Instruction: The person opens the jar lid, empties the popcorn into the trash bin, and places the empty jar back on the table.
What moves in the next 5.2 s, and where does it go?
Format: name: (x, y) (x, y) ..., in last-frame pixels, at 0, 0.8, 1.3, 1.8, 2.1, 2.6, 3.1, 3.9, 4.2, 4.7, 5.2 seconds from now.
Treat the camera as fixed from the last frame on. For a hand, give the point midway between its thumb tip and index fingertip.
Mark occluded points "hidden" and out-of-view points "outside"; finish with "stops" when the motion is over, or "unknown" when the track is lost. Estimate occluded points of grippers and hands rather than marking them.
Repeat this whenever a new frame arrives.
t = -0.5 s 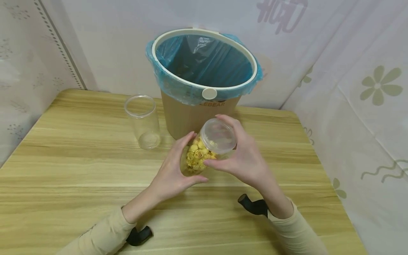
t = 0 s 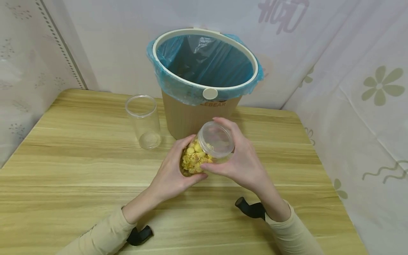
clear plastic screw lid: (216, 140) (221, 139) (223, 140) (223, 142) (224, 144) (225, 153) (225, 149) (223, 141) (224, 146) (227, 151) (243, 145)
left hand: (196, 157) (191, 152) (186, 149) (186, 149) (190, 151) (194, 161) (193, 158) (185, 148) (190, 152) (193, 160) (192, 157)
right hand: (202, 144) (211, 139) (212, 137) (211, 141) (210, 145) (212, 157) (216, 151) (216, 142) (217, 147) (220, 152) (236, 147)

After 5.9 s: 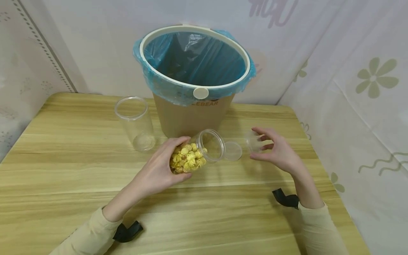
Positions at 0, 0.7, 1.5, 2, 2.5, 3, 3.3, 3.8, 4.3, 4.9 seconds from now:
clear plastic popcorn jar: (195, 154) (195, 153) (195, 153) (195, 153) (194, 152) (194, 152) (194, 152) (190, 148) (170, 139) (133, 116)
clear plastic screw lid: (254, 143) (255, 149) (256, 151) stops
left hand: (185, 158) (185, 157) (186, 157) (185, 157) (184, 156) (183, 156) (183, 156) (179, 153) (160, 144) (119, 123)
right hand: (246, 142) (249, 148) (251, 153) (250, 140) (250, 123) (250, 107) (251, 96) (257, 74) (252, 54) (250, 44)

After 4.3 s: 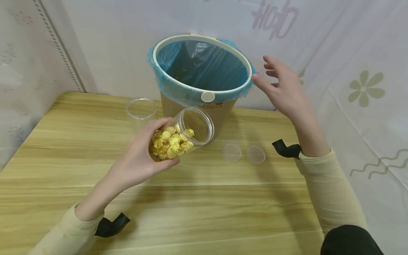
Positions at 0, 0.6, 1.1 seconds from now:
clear plastic popcorn jar: (178, 137) (148, 115) (139, 82)
left hand: (170, 142) (135, 121) (122, 89)
right hand: (254, 63) (253, 54) (246, 59)

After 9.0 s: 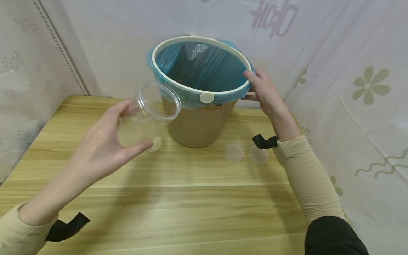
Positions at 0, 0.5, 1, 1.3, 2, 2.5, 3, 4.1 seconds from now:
clear plastic popcorn jar: (147, 118) (160, 140) (164, 143) (167, 144) (171, 143) stops
left hand: (136, 124) (153, 147) (158, 150) (161, 150) (166, 147) (165, 147) (160, 146) (151, 149)
right hand: (238, 71) (238, 70) (237, 69) (239, 68) (245, 82) (244, 99) (240, 113) (225, 141)

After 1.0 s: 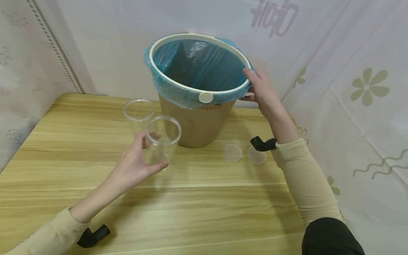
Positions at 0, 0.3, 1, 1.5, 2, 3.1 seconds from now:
left hand: (155, 150) (158, 151) (164, 147) (163, 148) (157, 146) (148, 150)
right hand: (236, 68) (239, 67) (244, 81) (244, 99) (240, 113) (224, 142)

